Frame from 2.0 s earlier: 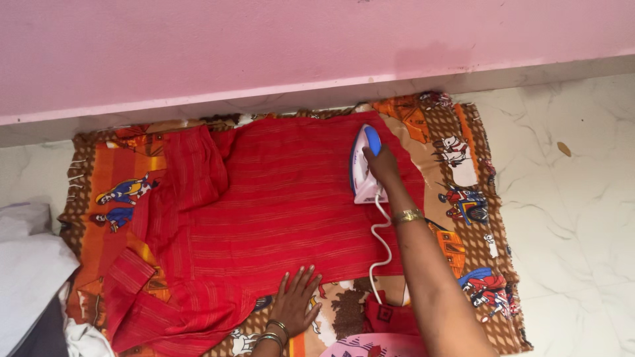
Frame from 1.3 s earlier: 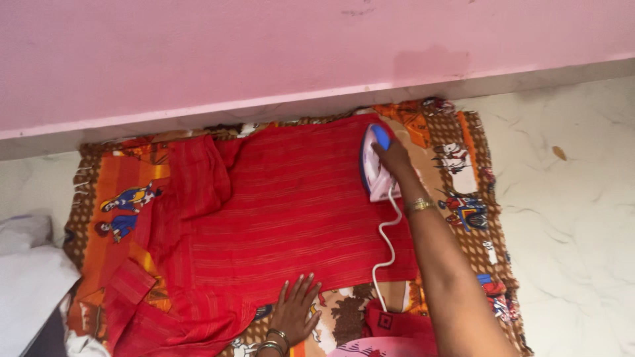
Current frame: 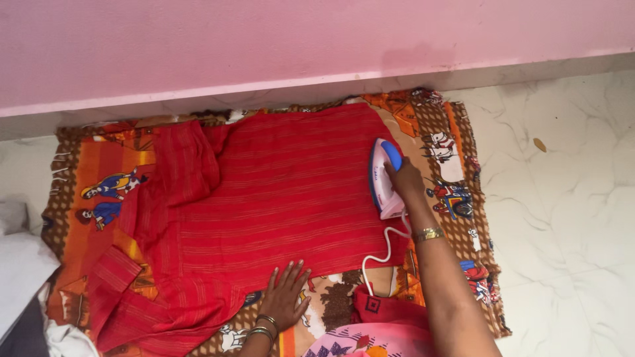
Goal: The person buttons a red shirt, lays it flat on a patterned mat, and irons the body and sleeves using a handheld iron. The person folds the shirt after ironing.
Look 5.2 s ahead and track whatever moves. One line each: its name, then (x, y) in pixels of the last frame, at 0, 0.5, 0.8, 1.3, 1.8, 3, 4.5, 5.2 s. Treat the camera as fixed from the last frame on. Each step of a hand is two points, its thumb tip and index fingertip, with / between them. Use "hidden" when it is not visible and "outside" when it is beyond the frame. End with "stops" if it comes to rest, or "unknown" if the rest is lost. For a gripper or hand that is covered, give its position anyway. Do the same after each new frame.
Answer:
blue and white iron: (386, 178) (393, 176) (399, 168) (398, 195) (382, 209) (283, 217) (381, 236) (446, 260)
left hand: (308, 297)/(307, 268) (308, 293)/(306, 264) (307, 294)/(305, 265) (306, 294)/(305, 265) (306, 294)/(304, 265) (303, 296)/(301, 267) (277, 318)/(276, 279) (268, 326)/(267, 293)
right hand: (385, 162)/(398, 164) (395, 162)/(407, 164) (402, 153)/(417, 153) (413, 196)/(408, 180) (399, 207)/(385, 196) (283, 218)/(285, 202) (392, 220)/(387, 215) (465, 250)/(458, 240)

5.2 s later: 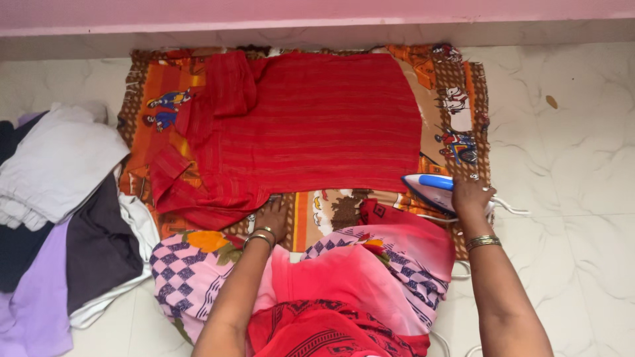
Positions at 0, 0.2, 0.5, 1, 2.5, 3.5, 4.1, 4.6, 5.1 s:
blue and white iron: (443, 192) (449, 195) (464, 195) (464, 195) (464, 195) (464, 195) (464, 195) (464, 195) (453, 188)
red striped shirt: (284, 132) (284, 132) (284, 132) (287, 131) (290, 156) (282, 172) (279, 177) (281, 167) (281, 167)
left hand: (284, 227)/(286, 202) (280, 216)/(278, 197) (231, 185)/(222, 176) (202, 131)/(184, 134) (168, 189)/(167, 189) (224, 142)/(207, 154) (231, 88)/(227, 86) (308, 175)/(293, 156) (332, 212)/(328, 185)
right hand: (461, 186)/(457, 179) (469, 192)/(471, 182) (421, 179)/(431, 159) (404, 139)/(419, 132) (430, 179)/(432, 175) (399, 158)/(410, 146) (394, 134)/(401, 132) (373, 157)/(389, 137) (460, 192)/(472, 179)

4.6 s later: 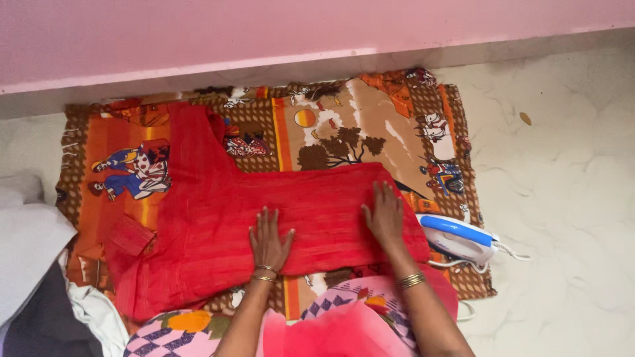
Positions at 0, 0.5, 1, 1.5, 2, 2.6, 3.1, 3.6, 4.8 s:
blue and white iron: (457, 238) (447, 228) (498, 218) (353, 218) (348, 207) (348, 207) (354, 206) (367, 201) (388, 198)
left hand: (293, 230)/(273, 208) (324, 267)/(316, 236) (328, 266)/(319, 235) stops
right hand: (363, 203)/(377, 181) (455, 231)/(465, 216) (500, 223)/(521, 216) (355, 220)/(367, 201) (346, 205)/(357, 189) (350, 204)/(364, 188) (355, 202)/(370, 192) (368, 197)/(382, 187) (392, 194)/(406, 185)

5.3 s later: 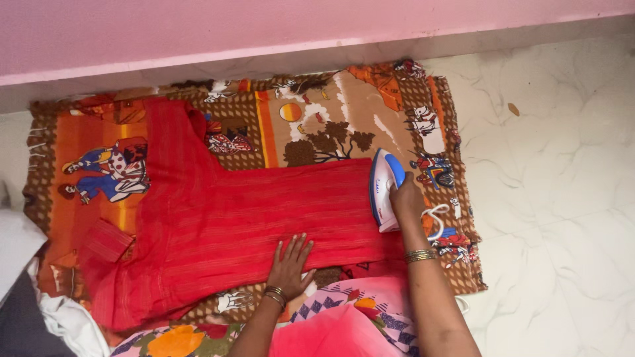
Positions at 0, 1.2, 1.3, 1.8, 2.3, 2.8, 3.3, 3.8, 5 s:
blue and white iron: (387, 189) (349, 214) (321, 220) (267, 224) (244, 221) (200, 222) (177, 218) (185, 215) (185, 215)
left hand: (314, 270)/(309, 240) (210, 248)/(198, 232) (208, 248)/(199, 236) (208, 255)/(202, 244) (210, 256)/(203, 245) (210, 256)/(201, 247) (214, 257)/(203, 249) (210, 256)/(200, 247) (208, 248)/(199, 238)
right hand: (393, 184)/(406, 176) (353, 218)/(358, 196) (324, 225)/(326, 201) (274, 227)/(270, 204) (256, 223)/(247, 203) (209, 223)/(201, 203) (183, 221)/(175, 200) (259, 211)/(278, 182) (373, 246)/(373, 238)

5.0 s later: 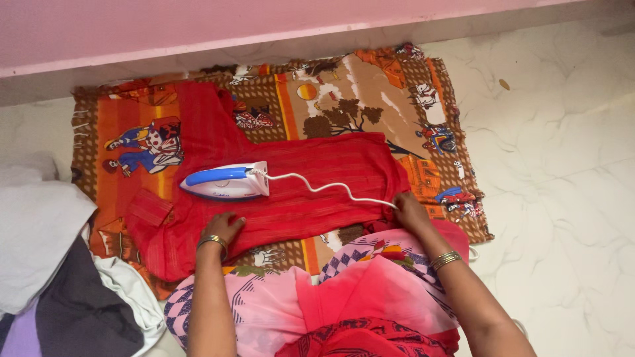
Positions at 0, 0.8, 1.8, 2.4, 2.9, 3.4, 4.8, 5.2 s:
blue and white iron: (226, 181) (226, 181) (209, 195) (202, 201) (214, 193) (221, 191) (287, 181) (311, 179)
left hand: (244, 220)/(233, 213) (243, 221)/(232, 216) (241, 223)/(222, 221) (216, 227)/(187, 225) (221, 224)/(198, 221) stops
right hand: (395, 210)/(394, 203) (312, 207)/(308, 184) (222, 193)/(202, 179) (213, 197)/(193, 188) (220, 195)/(205, 173) (225, 194)/(216, 167) (287, 176)/(303, 157) (312, 174)/(329, 156)

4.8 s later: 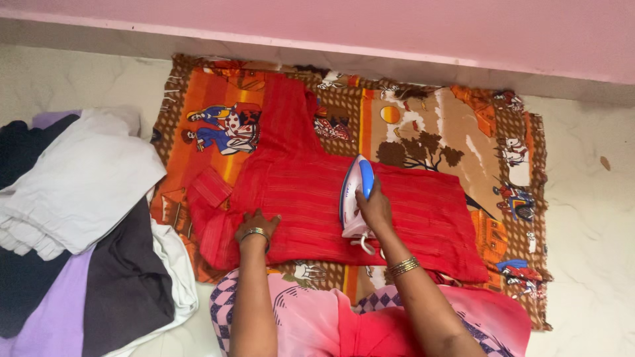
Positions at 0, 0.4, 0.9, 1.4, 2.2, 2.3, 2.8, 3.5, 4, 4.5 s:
blue and white iron: (357, 195) (380, 199) (409, 202) (431, 205) (447, 209) (447, 208) (479, 211) (531, 227) stops
red striped shirt: (319, 205) (319, 205) (319, 205) (319, 205) (319, 205) (319, 205) (319, 205) (319, 205) (327, 206) (338, 212)
left hand: (280, 216)/(257, 211) (280, 216)/(257, 209) (280, 217)/(258, 209) (280, 217)/(257, 208) (276, 216)/(255, 210) (275, 217)/(255, 210) (276, 216)/(256, 209) (272, 184)/(247, 171) (264, 158)/(253, 156) (242, 182)/(235, 175)
right hand: (358, 190)/(377, 175) (383, 195)/(404, 182) (414, 195)/(436, 186) (436, 199)/(460, 190) (454, 199)/(476, 195) (455, 199)/(477, 196) (482, 205)/(500, 192) (490, 197)/(504, 181) (439, 177)/(437, 171) (478, 210)/(476, 206)

